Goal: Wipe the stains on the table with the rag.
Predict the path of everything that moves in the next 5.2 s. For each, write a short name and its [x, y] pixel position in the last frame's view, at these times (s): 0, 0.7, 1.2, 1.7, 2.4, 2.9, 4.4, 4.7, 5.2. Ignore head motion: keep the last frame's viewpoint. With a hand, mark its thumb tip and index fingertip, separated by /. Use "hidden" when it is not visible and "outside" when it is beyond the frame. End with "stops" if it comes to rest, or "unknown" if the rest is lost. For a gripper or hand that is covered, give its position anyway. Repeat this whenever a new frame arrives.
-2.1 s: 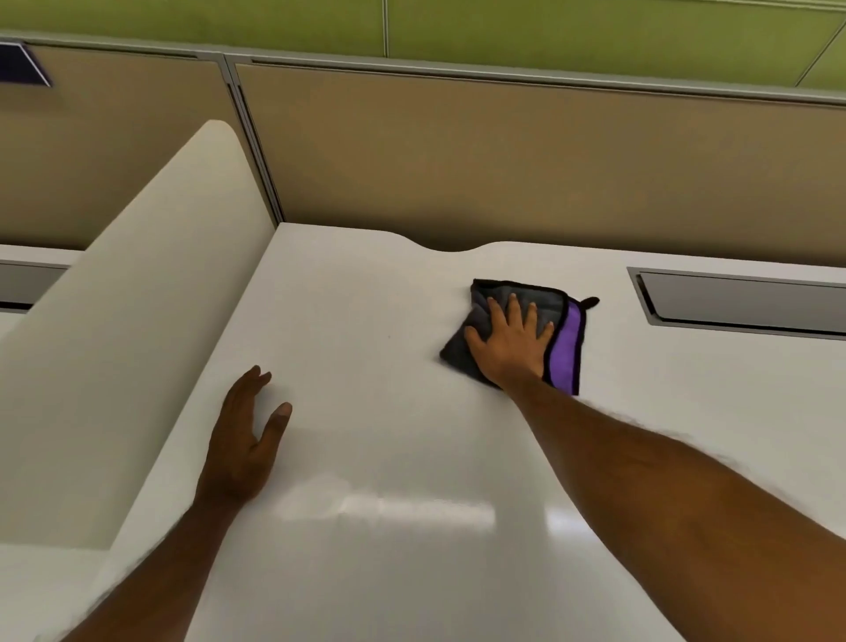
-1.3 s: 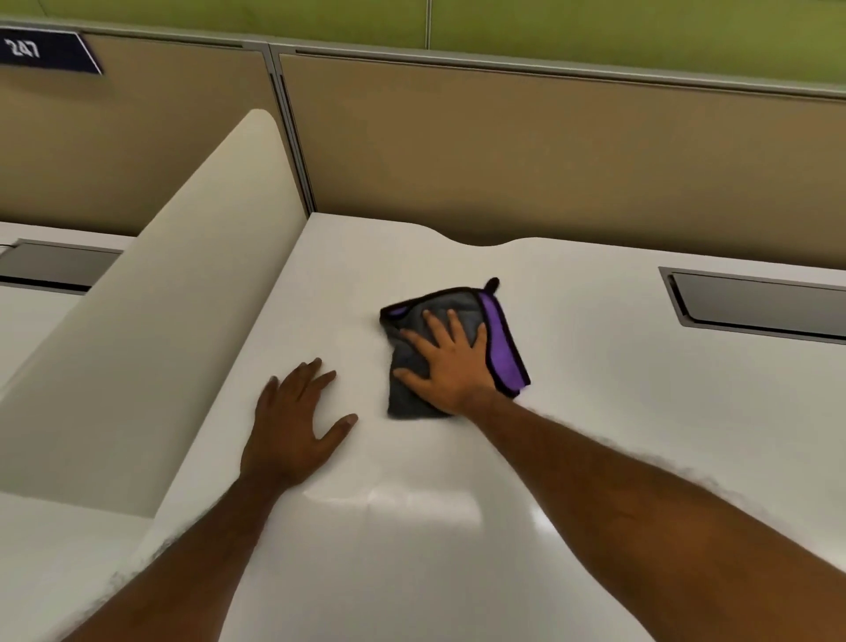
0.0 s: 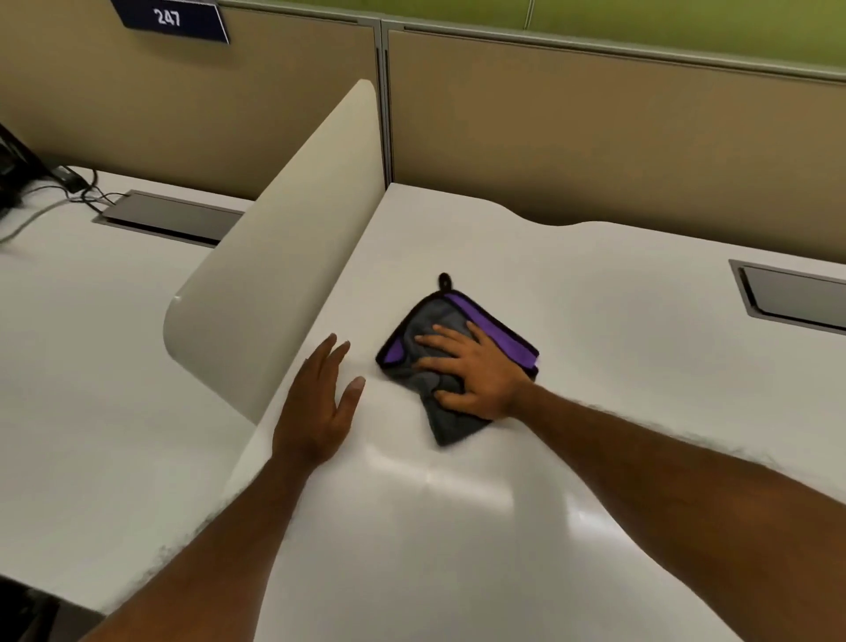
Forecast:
gray and purple rag: [453, 361] [524, 399] [573, 477] [481, 528] [641, 598] [656, 630] outside outside [789, 418]
left hand: [357, 377]/[347, 341] [345, 419]/[335, 377] [348, 451]/[341, 406] [349, 461]/[345, 414] [397, 484]/[387, 432] [557, 478]/[539, 424] [727, 448]/[687, 402] [716, 447]/[683, 404] [654, 412]/[619, 372]
right hand: [433, 393]/[416, 358] [463, 395]/[492, 361] [503, 477]/[530, 429] [424, 571]/[435, 494] [571, 623]/[587, 548] outside/[600, 581] outside [817, 494]/[827, 447] [724, 415]/[738, 377]

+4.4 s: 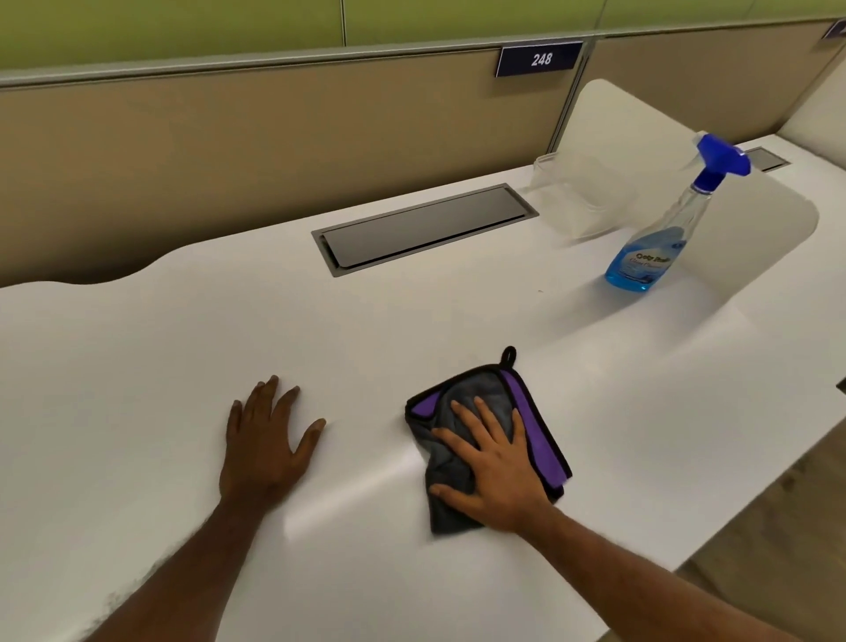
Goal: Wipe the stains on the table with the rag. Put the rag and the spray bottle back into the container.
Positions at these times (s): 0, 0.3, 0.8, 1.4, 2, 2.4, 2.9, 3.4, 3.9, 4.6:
gray and purple rag: [485, 445] [435, 378] [368, 354] [344, 380] [293, 424] [304, 420] [299, 411] [329, 368] [460, 336] [625, 309]
left hand: [317, 422]/[294, 392] [317, 422]/[295, 395] [257, 428]/[229, 402] [248, 429]/[230, 406] [255, 426]/[238, 418] [273, 422]/[240, 429] [251, 410]/[239, 422] [265, 382]/[252, 341] [410, 333]/[387, 284] [581, 317]/[543, 303]
right hand: [435, 483]/[438, 425] [390, 411]/[394, 364] [314, 390]/[325, 344] [287, 414]/[307, 362] [341, 416]/[356, 389] [342, 391]/[381, 370] [360, 391]/[369, 385] [407, 379]/[432, 319] [512, 347]/[534, 285] [657, 292]/[632, 271]

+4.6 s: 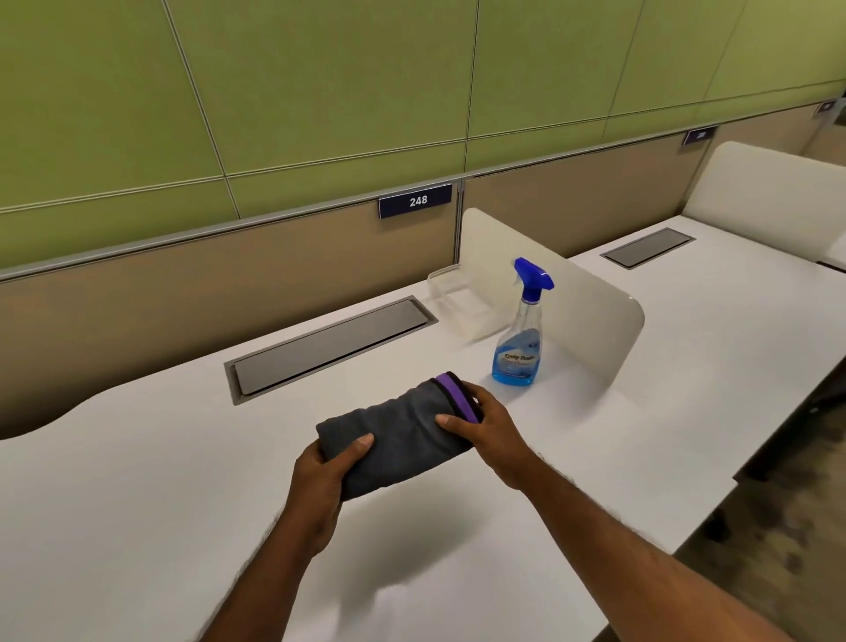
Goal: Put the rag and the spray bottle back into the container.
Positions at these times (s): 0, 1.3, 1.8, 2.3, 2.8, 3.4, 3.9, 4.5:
gray and purple rag: [399, 434] [467, 260] [478, 286] [476, 295] [481, 308] [487, 298] stops
left hand: [377, 442]/[363, 427] [439, 263]/[435, 265] [467, 286]/[461, 290] [465, 291]/[450, 293] [468, 308]/[458, 307] [456, 319]/[445, 316] [430, 382]/[417, 371] [435, 375]/[422, 364]
right hand: [432, 414]/[454, 385] [490, 240]/[492, 243] [493, 270]/[498, 259] [490, 281]/[495, 273] [498, 297]/[499, 288] [522, 296]/[515, 290] [535, 348]/[519, 326] [510, 351]/[515, 327]

